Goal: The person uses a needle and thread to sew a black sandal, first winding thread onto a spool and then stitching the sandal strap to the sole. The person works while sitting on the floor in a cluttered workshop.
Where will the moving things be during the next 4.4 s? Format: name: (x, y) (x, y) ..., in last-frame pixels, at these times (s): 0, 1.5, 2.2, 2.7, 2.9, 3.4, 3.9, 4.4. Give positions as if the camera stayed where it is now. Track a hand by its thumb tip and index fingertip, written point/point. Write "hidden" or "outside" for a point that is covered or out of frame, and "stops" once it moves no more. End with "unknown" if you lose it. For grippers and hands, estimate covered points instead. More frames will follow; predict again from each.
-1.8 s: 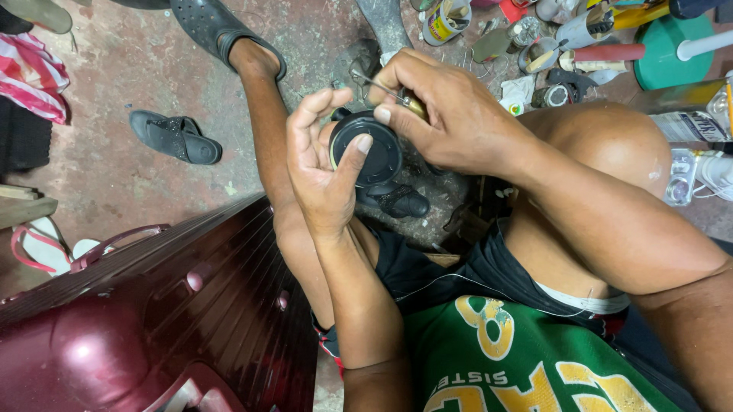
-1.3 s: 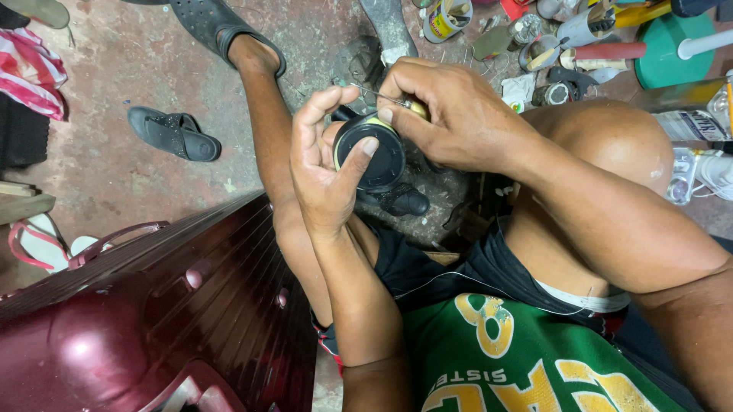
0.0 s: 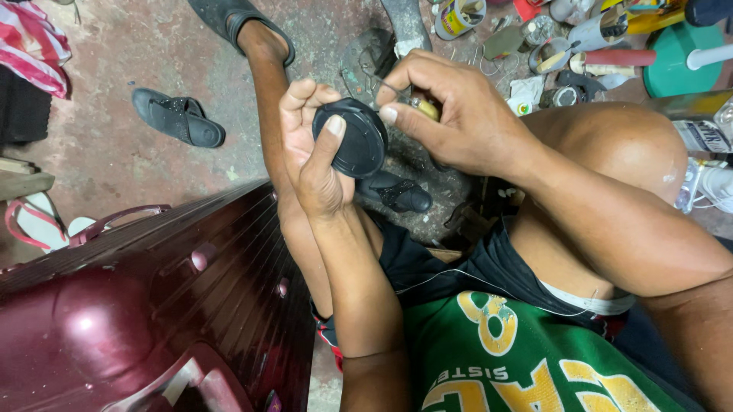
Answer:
round black pad with plastic ring and yellow foam edge: (350, 137) (337, 126) (356, 111) (357, 112) (360, 111) (359, 111) (340, 95) (339, 90)
stitching awl with yellow wooden handle: (417, 102) (400, 117) (409, 96) (404, 94) (408, 95) (407, 96) (410, 77) (375, 111)
left hand: (339, 125)/(309, 86) (338, 117)/(302, 83) (322, 123)/(307, 71) (331, 130)/(306, 77) (322, 132)/(306, 78) (341, 127)/(308, 74) (319, 104)/(297, 71) (318, 101)/(297, 71)
right hand: (384, 116)/(389, 101) (364, 156)/(367, 95) (383, 115)/(376, 74) (379, 111)/(372, 77) (382, 110)/(376, 75) (378, 117)/(375, 79) (383, 84)/(384, 56) (366, 127)/(359, 100)

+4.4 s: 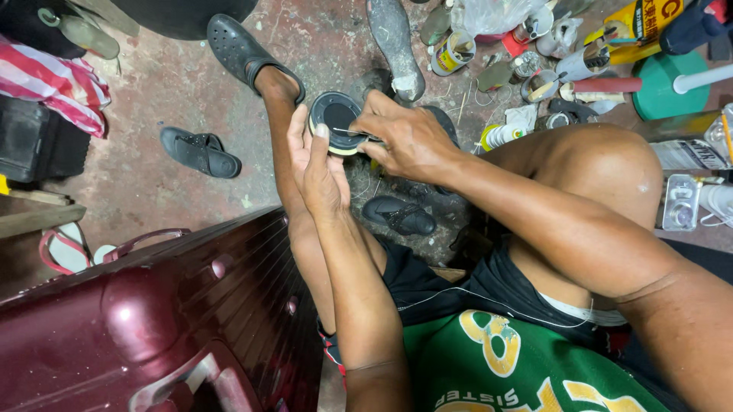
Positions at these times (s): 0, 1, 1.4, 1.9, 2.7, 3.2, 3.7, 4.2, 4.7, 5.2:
round black pad with plastic ring and yellow foam edge: (339, 121) (337, 118) (335, 116) (335, 117) (342, 120) (347, 124) (344, 132) (338, 140) (337, 140) (350, 131)
stitching awl with yellow wooden handle: (370, 137) (391, 115) (399, 102) (371, 150) (392, 99) (388, 108) (385, 108) (385, 118) (384, 123) (392, 117)
left hand: (321, 132)/(303, 108) (306, 133)/(296, 106) (311, 135)/(297, 106) (318, 134)/(300, 108) (326, 135)/(303, 107) (335, 137)/(308, 105) (339, 133)/(309, 108) (327, 131)/(304, 111) (340, 131)/(306, 109) (329, 140)/(307, 101)
right hand: (362, 152)/(355, 129) (368, 118)/(371, 120) (377, 101)/(383, 96) (349, 158)/(352, 131) (358, 115)/(366, 77) (360, 123)/(355, 98) (358, 128)/(357, 109) (355, 139)/(355, 116) (356, 151)/(353, 116) (367, 135)/(366, 106)

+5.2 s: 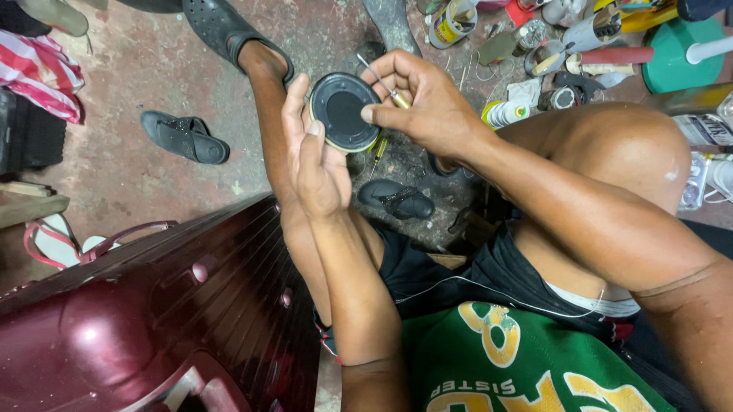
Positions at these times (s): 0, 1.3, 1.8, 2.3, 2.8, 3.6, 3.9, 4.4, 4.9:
round black pad with plastic ring and yellow foam edge: (346, 112) (349, 107) (348, 107) (354, 111) (361, 117) (367, 123) (368, 121) (372, 123) (368, 116)
left hand: (323, 123)/(297, 78) (342, 127)/(301, 75) (341, 122)/(302, 75) (336, 120)/(315, 87) (325, 114)/(324, 104) (322, 121)/(324, 116) (319, 114)/(331, 108) (314, 118)/(333, 110) (313, 113)/(325, 104)
right hand: (365, 116)/(363, 84) (365, 111)/(361, 73) (361, 118)/(355, 73) (360, 108)/(361, 87) (360, 115)/(358, 92) (369, 119)/(362, 102) (370, 112)/(366, 95) (372, 110)/(367, 93) (368, 105)/(367, 87)

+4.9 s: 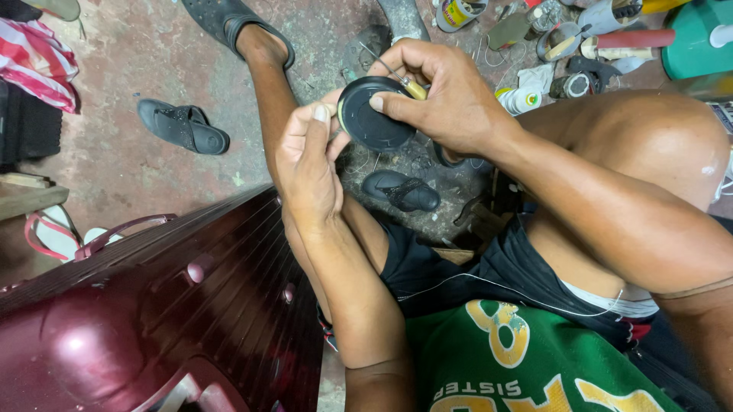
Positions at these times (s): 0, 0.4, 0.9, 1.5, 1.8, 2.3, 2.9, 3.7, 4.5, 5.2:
round black pad with plastic ring and yellow foam edge: (377, 113) (375, 111) (369, 110) (369, 101) (367, 102) (366, 101) (353, 104) (355, 100) (367, 110) (366, 115)
stitching awl with yellow wooden handle: (408, 84) (407, 82) (407, 81) (407, 76) (409, 78) (407, 77) (399, 87) (405, 86) (419, 107) (417, 103)
left hand: (320, 109)/(332, 101) (353, 119)/(321, 90) (350, 116)/(317, 90) (352, 115)/(325, 85) (349, 112)/(321, 86) (349, 112)/(320, 85) (336, 111)/(309, 88) (339, 113)/(309, 83) (351, 135)/(334, 119) (362, 134)/(344, 95)
right hand: (378, 101)/(376, 82) (374, 99)/(375, 77) (374, 100)/(377, 78) (373, 95)/(375, 73) (372, 93)/(376, 73) (372, 91)/(375, 72) (368, 115)/(361, 75) (372, 111)/(368, 70) (395, 133)/(379, 95) (384, 125)/(381, 90)

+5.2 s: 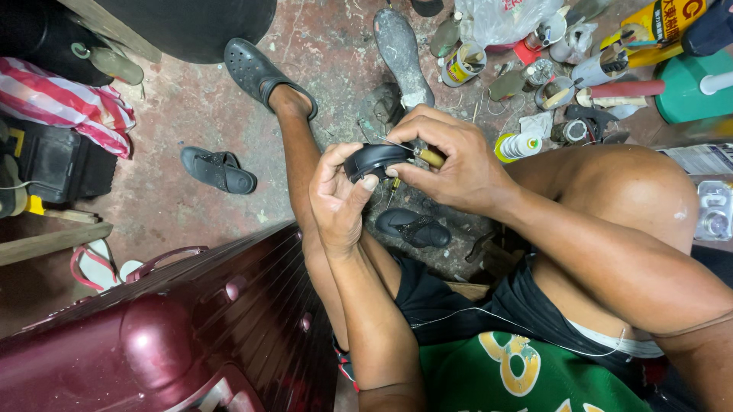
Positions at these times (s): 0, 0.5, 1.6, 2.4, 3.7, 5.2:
round black pad with plastic ring and yellow foam edge: (378, 162) (378, 164) (376, 170) (371, 172) stops
stitching awl with yellow wooden handle: (421, 153) (416, 148) (421, 145) (415, 147) (410, 141) (407, 146)
left hand: (374, 179)/(359, 146) (375, 159)/(352, 133) (372, 161)/(345, 132) (368, 163)/(348, 131) (370, 169)/(351, 137) (374, 165)/(361, 136)
right hand: (393, 172)/(391, 143) (388, 166)/(386, 139) (394, 148)/(395, 142) (392, 148)/(397, 143) (390, 147)/(400, 142) (387, 153)/(391, 144)

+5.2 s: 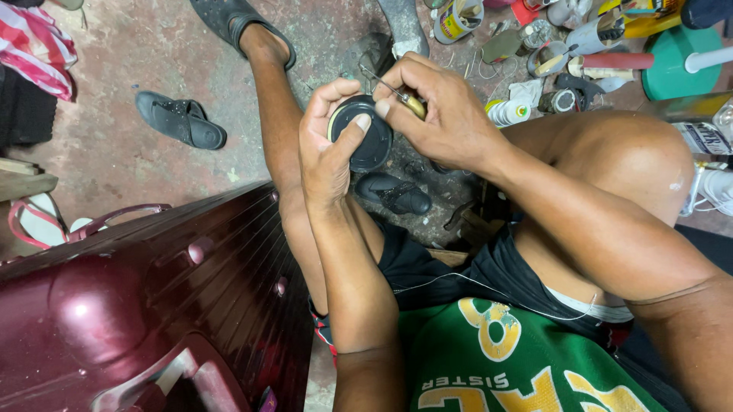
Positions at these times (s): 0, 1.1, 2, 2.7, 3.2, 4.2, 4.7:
stitching awl with yellow wooden handle: (404, 98) (413, 113) (411, 107) (413, 96) (413, 94) (406, 97) (403, 106)
left hand: (365, 120)/(352, 86) (372, 128)/(360, 90) (364, 126)/(347, 89) (366, 127)/(344, 91) (365, 124)/(342, 90) (357, 121)/(357, 101) (338, 120)/(333, 99)
right hand: (381, 105)/(386, 95) (388, 99)/(389, 116) (383, 107)/(385, 104) (383, 113)/(393, 101) (382, 108)/(395, 101) (384, 108)/(391, 102) (376, 120)/(381, 102)

